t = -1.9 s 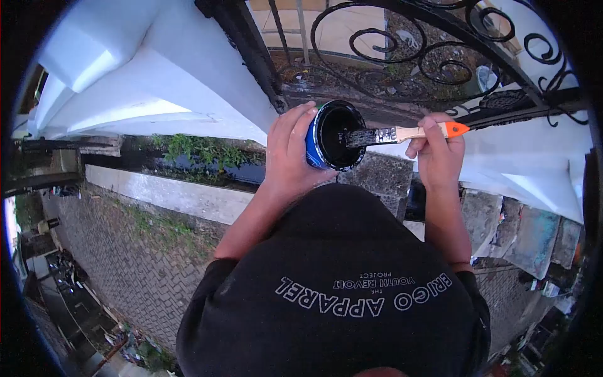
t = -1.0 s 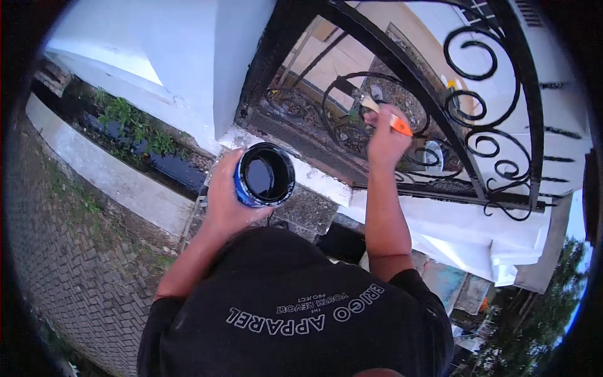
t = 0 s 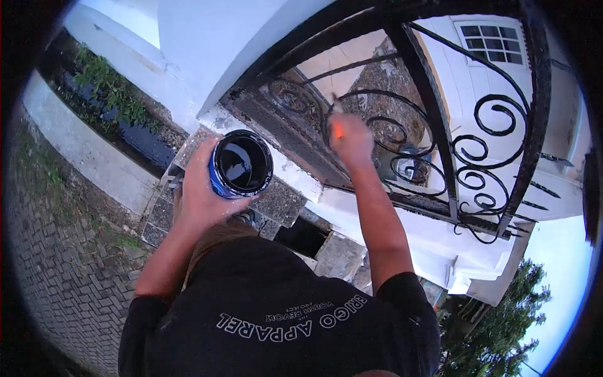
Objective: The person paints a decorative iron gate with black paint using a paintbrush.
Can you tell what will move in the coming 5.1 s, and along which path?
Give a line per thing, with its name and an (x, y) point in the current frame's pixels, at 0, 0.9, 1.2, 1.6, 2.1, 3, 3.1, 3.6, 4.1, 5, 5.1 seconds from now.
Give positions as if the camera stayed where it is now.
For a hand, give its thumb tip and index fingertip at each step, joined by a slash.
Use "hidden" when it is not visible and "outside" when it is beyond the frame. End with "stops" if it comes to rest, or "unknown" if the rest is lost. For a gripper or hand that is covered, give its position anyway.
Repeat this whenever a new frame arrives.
blue can of black paint: (240, 164) (236, 155) (237, 163) (232, 169) (232, 168) (233, 164) (234, 166) (244, 160) (266, 160) (335, 192) (339, 192)
paintbrush with orange-tipped handle: (335, 113) (397, 128) (359, 127) (350, 116) (367, 123) (332, 130) (334, 136) (344, 124) (338, 129) (391, 215) (403, 218)
left hand: (249, 192)/(215, 138) (244, 183)/(207, 129) (247, 190)/(207, 139) (246, 196)/(204, 149) (243, 194)/(206, 147) (251, 204)/(200, 127) (252, 205)/(206, 125) (258, 201)/(224, 116) (275, 200)/(256, 116) (324, 216)/(336, 161) (324, 217)/(341, 165)
right hand: (332, 127)/(330, 120) (385, 132)/(384, 125) (355, 129)/(354, 126) (359, 124)/(362, 119) (370, 129)/(371, 124) (338, 136)/(334, 132) (341, 137)/(338, 134) (346, 127)/(344, 124) (342, 132)/(341, 129) (405, 211)/(401, 209) (417, 215)/(414, 214)

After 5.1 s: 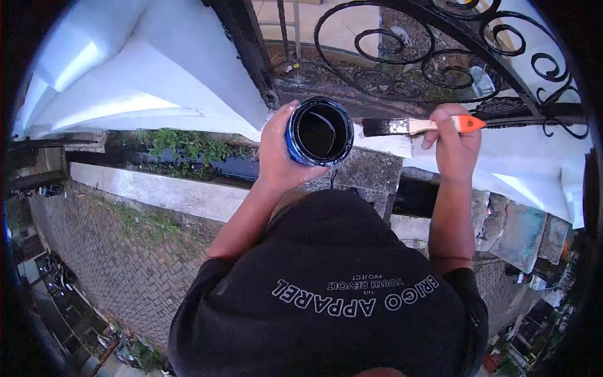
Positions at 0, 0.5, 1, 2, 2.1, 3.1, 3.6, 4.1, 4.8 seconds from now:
blue can of black paint: (319, 132) (325, 134) (324, 132) (319, 129) (311, 128) (244, 138) (244, 142) (251, 139) (241, 135)
paintbrush with orange-tipped handle: (420, 126) (374, 133) (394, 128) (401, 137) (399, 132) (357, 93) (356, 97) (350, 95) (338, 90)
left hand: (329, 163)/(292, 108) (325, 157)/(300, 108) (325, 162)/(301, 109) (325, 159)/(294, 105) (323, 158)/(285, 104) (266, 167)/(217, 117) (267, 171)/(217, 121) (272, 163)/(239, 119) (262, 159)/(228, 115)
right hand: (437, 114)/(434, 114) (370, 127)/(376, 127) (425, 113)/(417, 114) (427, 131)/(421, 131) (426, 130)/(420, 129) (358, 93)/(360, 91) (356, 96)/(358, 95) (348, 96)/(350, 93) (336, 92)/(338, 89)

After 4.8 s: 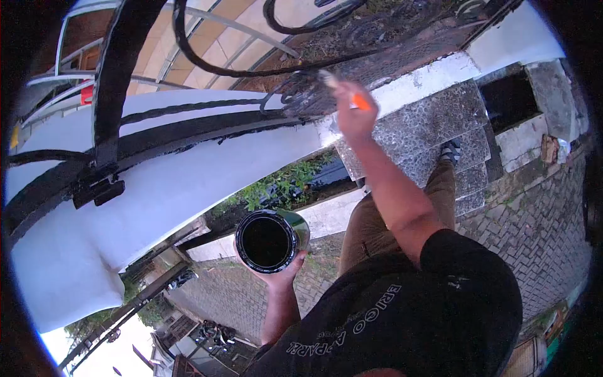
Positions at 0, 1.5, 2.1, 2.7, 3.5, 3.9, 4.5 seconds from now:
blue can of black paint: (269, 241) (280, 245) (287, 238) (303, 226) (304, 233) (294, 250) (382, 228)
paintbrush with orange-tipped handle: (339, 88) (370, 68) (398, 70) (380, 76) (394, 46) (401, 52) (514, 260)
left hand: (306, 251)/(247, 227) (317, 264)/(249, 234) (325, 255)/(252, 226) (342, 246)/(271, 212) (346, 254)/(259, 222) (339, 270)/(249, 242) (428, 260)/(313, 204)
right hand: (339, 91)/(337, 87) (368, 69)/(366, 64) (394, 72)/(395, 65) (385, 80)/(384, 72) (387, 58)/(388, 53) (406, 55)/(404, 44) (535, 279)/(530, 288)

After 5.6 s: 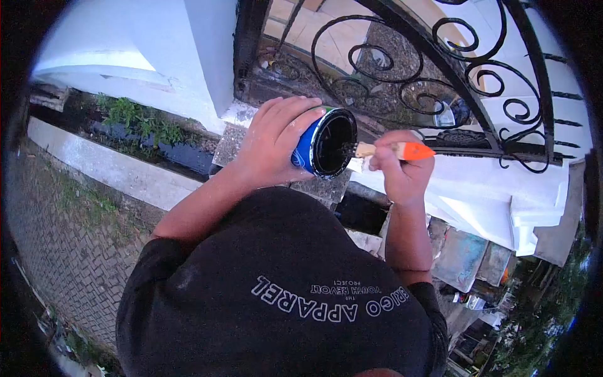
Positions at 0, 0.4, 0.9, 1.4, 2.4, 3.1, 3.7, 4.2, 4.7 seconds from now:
blue can of black paint: (326, 142) (340, 138) (370, 153) (357, 149) (367, 143) (352, 120) (376, 124) (290, 102) (265, 92)
paintbrush with orange-tipped handle: (380, 151) (413, 150) (428, 177) (408, 167) (427, 160) (408, 160) (425, 172) (379, 110) (380, 107)
left hand: (313, 165)/(323, 110) (327, 166)/(334, 108) (352, 171)/(374, 128) (338, 169)/(362, 122) (349, 166)/(371, 117) (336, 148)/(351, 89) (379, 160)/(367, 96) (298, 139)/(275, 71) (278, 128)/(247, 59)
right hand: (375, 150)/(378, 145) (449, 150)/(432, 148) (434, 176)/(432, 173) (409, 162)/(410, 163) (458, 161)/(445, 158) (434, 174)/(424, 166) (439, 188)/(436, 181) (383, 112)/(380, 107) (377, 106)/(379, 104)

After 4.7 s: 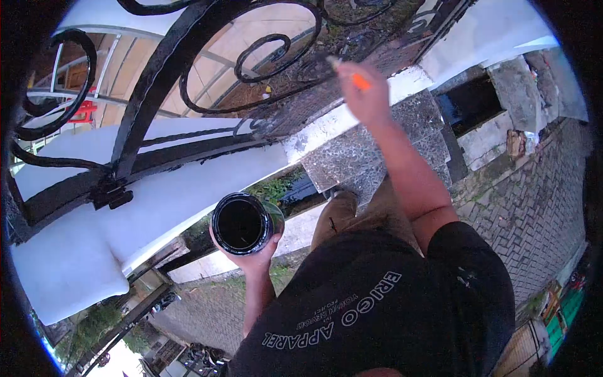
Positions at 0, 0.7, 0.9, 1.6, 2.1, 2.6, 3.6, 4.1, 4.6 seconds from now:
blue can of black paint: (245, 223) (237, 230) (235, 229) (224, 228) (229, 227) (230, 227) (243, 228) (262, 221) (261, 229)
paintbrush with orange-tipped handle: (344, 71) (299, 114) (304, 98) (321, 93) (324, 87) (322, 85) (340, 80) (349, 78) (347, 73)
left hand: (279, 238)/(212, 218) (265, 243)/(209, 223) (259, 245)/(210, 220) (249, 244)/(201, 215) (253, 246)/(204, 218) (255, 244)/(206, 215) (272, 241)/(213, 219) (297, 234)/(227, 215) (294, 244)/(228, 223)
right hand: (341, 75)/(340, 68) (305, 127)/(300, 120) (308, 117)/(299, 107) (320, 95)/(320, 89) (324, 88)/(327, 84) (317, 86)/(322, 81) (342, 77)/(338, 76) (347, 79)/(348, 74) (348, 67)/(344, 68)

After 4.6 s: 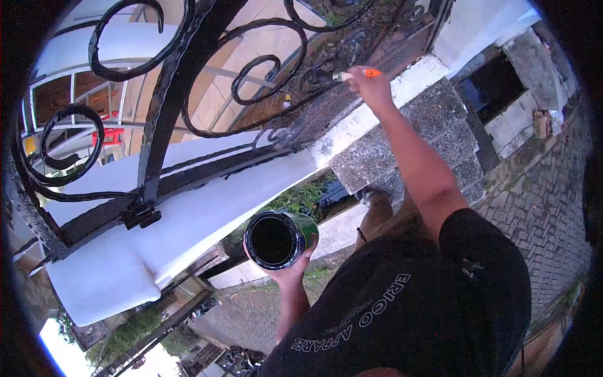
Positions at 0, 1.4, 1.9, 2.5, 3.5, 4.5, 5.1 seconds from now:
blue can of black paint: (279, 239) (267, 255) (266, 257) (267, 253) (285, 219) (283, 217) (269, 232)
paintbrush with orange-tipped handle: (351, 75) (315, 115) (319, 118) (358, 93) (345, 93) (332, 177) (277, 249)
left hand: (309, 253)/(248, 235) (293, 269)/(242, 247) (290, 272)/(244, 249) (290, 267)/(243, 246) (317, 235)/(262, 210) (310, 236)/(251, 206) (291, 240)/(239, 226)
right hand: (351, 69)/(348, 71) (320, 116)/(316, 110) (324, 128)/(316, 121) (362, 90)/(359, 88) (348, 102)/(341, 93) (358, 160)/(344, 160) (273, 244)/(276, 242)

